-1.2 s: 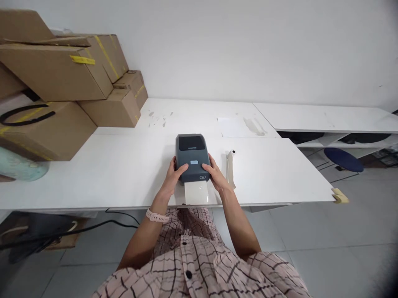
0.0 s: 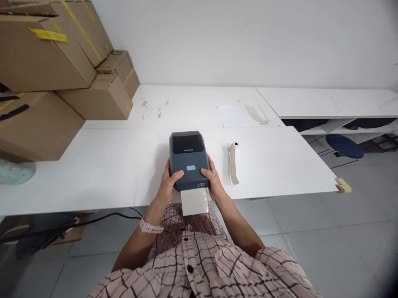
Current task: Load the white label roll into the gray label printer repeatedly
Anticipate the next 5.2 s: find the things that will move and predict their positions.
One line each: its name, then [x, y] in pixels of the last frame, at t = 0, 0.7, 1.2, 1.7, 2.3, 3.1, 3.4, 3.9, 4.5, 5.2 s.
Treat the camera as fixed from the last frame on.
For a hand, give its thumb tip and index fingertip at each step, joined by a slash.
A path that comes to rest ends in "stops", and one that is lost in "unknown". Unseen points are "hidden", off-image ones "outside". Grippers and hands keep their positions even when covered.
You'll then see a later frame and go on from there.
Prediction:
gray label printer: [189, 161] [189, 160] [189, 161] [188, 160] [189, 160] [187, 140] stops
large white label roll: [195, 201] [199, 206] [196, 204] [194, 201] [194, 201] [186, 158] [186, 158] [222, 148] [211, 156] [211, 156]
small white label roll: [234, 148] [234, 148] [234, 148] [234, 148] [234, 148] [234, 148] [234, 148] [234, 148] [234, 148] [187, 156]
left hand: [183, 170]/[176, 156] [196, 201]/[193, 206] [191, 201]/[190, 206] [177, 182]/[168, 166] [162, 180]/[166, 162] [174, 161]/[173, 152] stops
right hand: [202, 168]/[205, 154] [202, 168]/[208, 153] [196, 168]/[210, 144] unknown

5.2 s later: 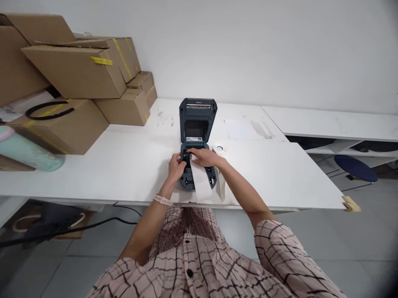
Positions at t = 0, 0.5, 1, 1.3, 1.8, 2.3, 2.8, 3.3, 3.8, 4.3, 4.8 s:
gray label printer: [197, 145] [197, 145] [196, 145] [196, 146] [197, 160] [197, 161] [198, 163] [197, 160] [199, 156] [196, 146] [196, 145]
small white label roll: [195, 159] [195, 163] [196, 164] [199, 194] [199, 194] [199, 194] [200, 194] [196, 164] stops
left hand: [185, 163]/[182, 154] [188, 161]/[183, 152] [190, 162]/[183, 153] [196, 182]/[180, 167] [181, 169]/[175, 162] [192, 170]/[185, 161] [202, 191]/[195, 202] [180, 185]/[182, 185] [175, 157]/[174, 147] [189, 162]/[183, 148] [187, 162]/[181, 146]
right hand: [194, 160]/[186, 151] [198, 183]/[189, 176] [197, 185]/[187, 178] [220, 103]/[219, 91] [209, 162]/[204, 154] [208, 171]/[219, 158] [208, 170]/[218, 158] [195, 180]/[194, 164] [223, 158]/[225, 142] [202, 139]/[196, 136] [197, 166]/[189, 163]

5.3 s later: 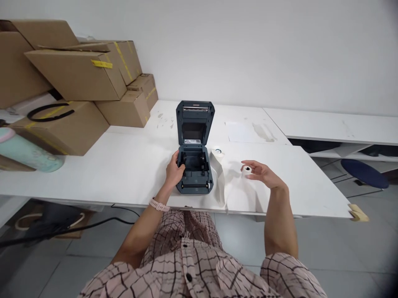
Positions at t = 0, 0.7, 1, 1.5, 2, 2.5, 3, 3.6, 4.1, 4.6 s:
gray label printer: [194, 149] [194, 149] [195, 149] [196, 147] [195, 147] [194, 147] [192, 150] [194, 166] stops
large white label roll: [217, 156] [217, 154] [219, 149] [191, 158] [193, 160] [193, 160] [193, 160] [193, 160] [193, 160] [196, 202]
small white label roll: [247, 170] [232, 168] stops
left hand: [184, 165]/[179, 150] [182, 166]/[179, 149] [182, 167]/[179, 149] [182, 167]/[176, 149] [182, 165]/[179, 150] [184, 165]/[178, 155] [191, 195]/[175, 176] [182, 173]/[171, 162] [185, 176]/[177, 165] [195, 202]/[188, 211]
right hand: [246, 175]/[241, 163] [218, 161]/[213, 148] [218, 153]/[216, 142] [190, 167]/[186, 155] [189, 191]/[184, 178] [185, 195]/[183, 180] [214, 96]/[205, 92] [206, 174]/[214, 158] [207, 177]/[213, 167] [207, 176]/[212, 167]

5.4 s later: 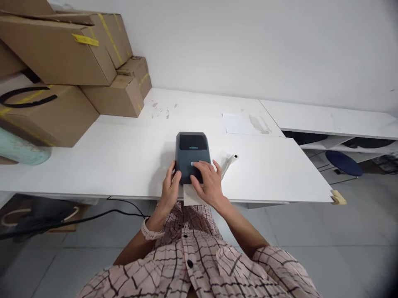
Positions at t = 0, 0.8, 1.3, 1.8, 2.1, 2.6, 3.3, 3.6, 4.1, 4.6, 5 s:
gray label printer: [192, 156] [193, 156] [193, 141] [194, 138] [193, 140] [192, 140] [193, 140] [193, 140] [193, 139] [193, 139] [194, 150]
large white label roll: [192, 195] [192, 195] [192, 195] [189, 154] [210, 147] [219, 149] stops
small white label roll: [234, 158] [234, 158] [234, 158] [234, 158] [234, 158] [234, 158] [205, 146] [189, 158] stops
left hand: [178, 172]/[174, 161] [171, 168]/[173, 156] [180, 158]/[176, 150] [178, 158]/[178, 151] [179, 158]/[177, 150] [179, 158]/[178, 150] [179, 158]/[178, 150] [180, 158]/[178, 150] [185, 155]/[179, 147] [191, 178]/[177, 164] [176, 170]/[171, 162]
right hand: [193, 177]/[192, 167] [218, 169]/[218, 156] [197, 112]/[215, 88] [189, 161]/[179, 138] [211, 157]/[202, 129] [218, 153]/[218, 133] [213, 153]/[206, 146] [190, 159]/[184, 154] [193, 177]/[186, 170] [217, 108]/[218, 92] [222, 122]/[210, 111]

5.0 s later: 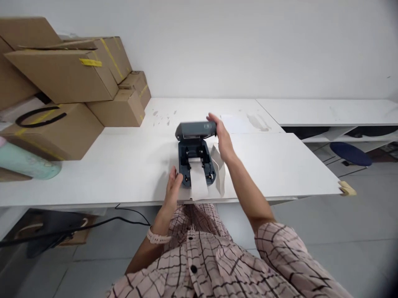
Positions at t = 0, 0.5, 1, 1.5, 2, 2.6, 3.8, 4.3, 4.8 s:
gray label printer: [196, 151] [195, 159] [195, 161] [196, 159] [196, 159] [195, 146] stops
large white label roll: [216, 155] [216, 155] [216, 155] [216, 155] [216, 155] [216, 155] [216, 155] [216, 155] [220, 139]
small white label roll: [195, 161] [195, 161] [195, 161] [200, 191] [198, 193] [198, 193] [244, 155] [235, 158] [235, 158]
left hand: [181, 173]/[175, 165] [189, 167]/[184, 159] [184, 184]/[183, 185] [200, 190]/[194, 201] [182, 173]/[178, 164] [186, 153]/[177, 142] [183, 162]/[179, 146] [183, 162]/[179, 145] [184, 161]/[176, 145]

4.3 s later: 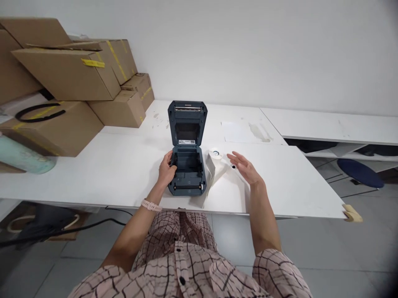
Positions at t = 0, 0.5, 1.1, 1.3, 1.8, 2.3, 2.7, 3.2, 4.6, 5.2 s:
gray label printer: [187, 150] [188, 150] [189, 148] [189, 149] [189, 149] [187, 149] [185, 160] [187, 167] stops
large white label roll: [214, 158] [212, 149] [185, 162] [183, 163] [186, 162] [186, 162] [186, 162] [186, 162] [184, 208] [185, 206]
left hand: [175, 167]/[173, 150] [177, 167]/[170, 149] [175, 167]/[170, 150] [176, 167]/[170, 151] [178, 164]/[173, 151] [182, 191]/[169, 175] [172, 185]/[165, 172] [177, 175]/[171, 165] [176, 201]/[173, 213] [171, 188]/[167, 173]
right hand: [235, 164]/[231, 152] [212, 147]/[212, 139] [181, 170]/[178, 158] [182, 175]/[178, 162] [177, 195]/[177, 177] [205, 123]/[205, 109] [207, 142]/[198, 130] [195, 175]/[206, 158] [186, 183]/[182, 168] [197, 186]/[207, 170]

